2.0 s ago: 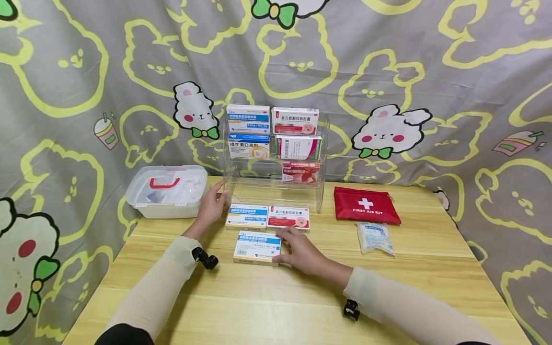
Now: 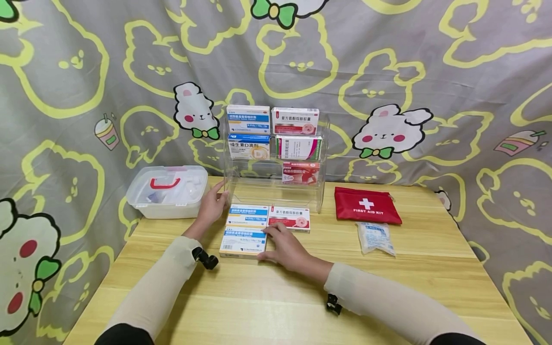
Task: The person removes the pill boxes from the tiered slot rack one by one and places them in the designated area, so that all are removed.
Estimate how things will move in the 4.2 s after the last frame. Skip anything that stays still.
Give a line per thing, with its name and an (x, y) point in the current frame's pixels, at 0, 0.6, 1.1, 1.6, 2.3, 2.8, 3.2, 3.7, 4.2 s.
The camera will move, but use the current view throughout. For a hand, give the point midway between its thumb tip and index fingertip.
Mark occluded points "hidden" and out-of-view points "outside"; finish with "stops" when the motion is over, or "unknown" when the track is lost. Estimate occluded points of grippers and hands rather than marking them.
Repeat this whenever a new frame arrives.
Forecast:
right hand: (259, 245) (274, 223) (297, 196) (317, 172) (313, 166) (312, 170) (312, 170) (312, 166) (314, 160)

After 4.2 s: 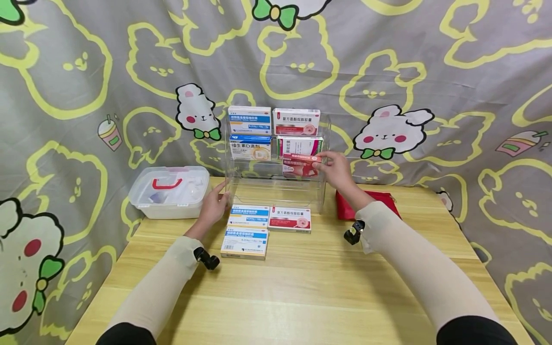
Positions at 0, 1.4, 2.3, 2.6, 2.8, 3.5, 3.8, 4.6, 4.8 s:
red medicine box: (302, 165) (301, 201) (297, 247) (297, 247) (296, 247) (292, 245) (289, 243) stops
right hand: (315, 160) (316, 193) (310, 240) (312, 242) (310, 247) (304, 251) (301, 249) (299, 247) (302, 240)

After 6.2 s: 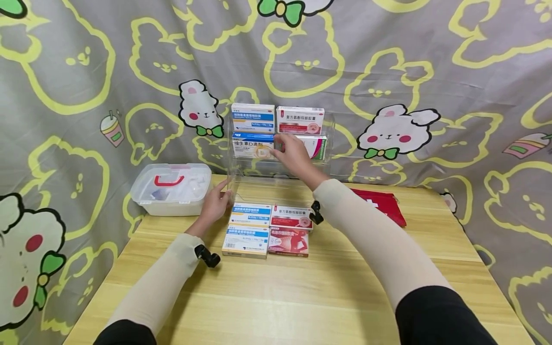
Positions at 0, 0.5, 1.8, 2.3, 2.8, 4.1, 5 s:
vitamin D box with blue top and orange logo: (254, 146) (253, 145) (251, 143) (251, 136) (253, 134) (273, 216) (258, 271)
right hand: (271, 144) (268, 139) (267, 135) (267, 130) (273, 128) (293, 207) (277, 261)

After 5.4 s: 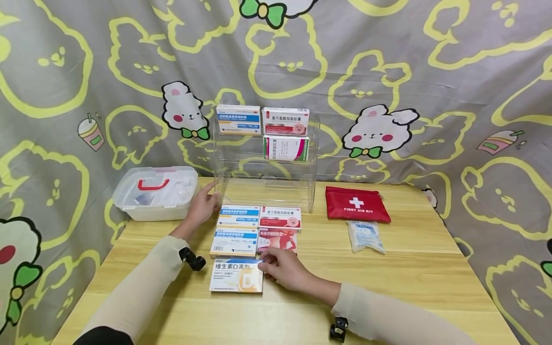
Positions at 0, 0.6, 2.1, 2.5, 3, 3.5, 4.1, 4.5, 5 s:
right hand: (257, 268) (253, 268) (268, 237) (290, 198) (304, 160) (308, 142) (305, 140) stops

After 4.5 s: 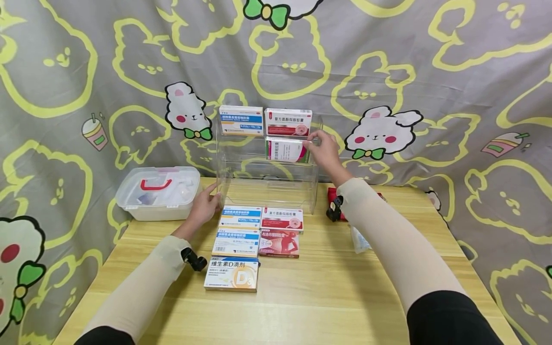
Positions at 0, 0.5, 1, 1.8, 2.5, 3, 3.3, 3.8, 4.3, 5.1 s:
white medicine box with magenta and green edges: (288, 150) (288, 150) (289, 150) (292, 137) (293, 131) (286, 155) (285, 180) (290, 223) (292, 264) (290, 276)
right hand: (308, 141) (306, 141) (306, 142) (308, 130) (312, 124) (306, 146) (304, 169) (307, 214) (313, 252) (308, 266)

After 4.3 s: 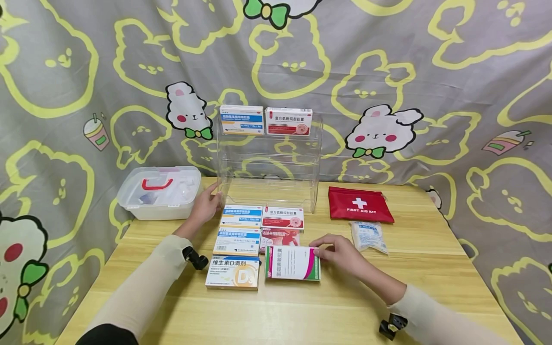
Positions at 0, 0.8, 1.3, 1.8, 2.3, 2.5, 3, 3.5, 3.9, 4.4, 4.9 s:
white medicine box with magenta and green edges: (292, 263) (290, 274) (288, 270) stops
right hand: (313, 251) (309, 265) (307, 262) (306, 261) (306, 260) (308, 257) (306, 235) (286, 186) (270, 147) (264, 120) (258, 108)

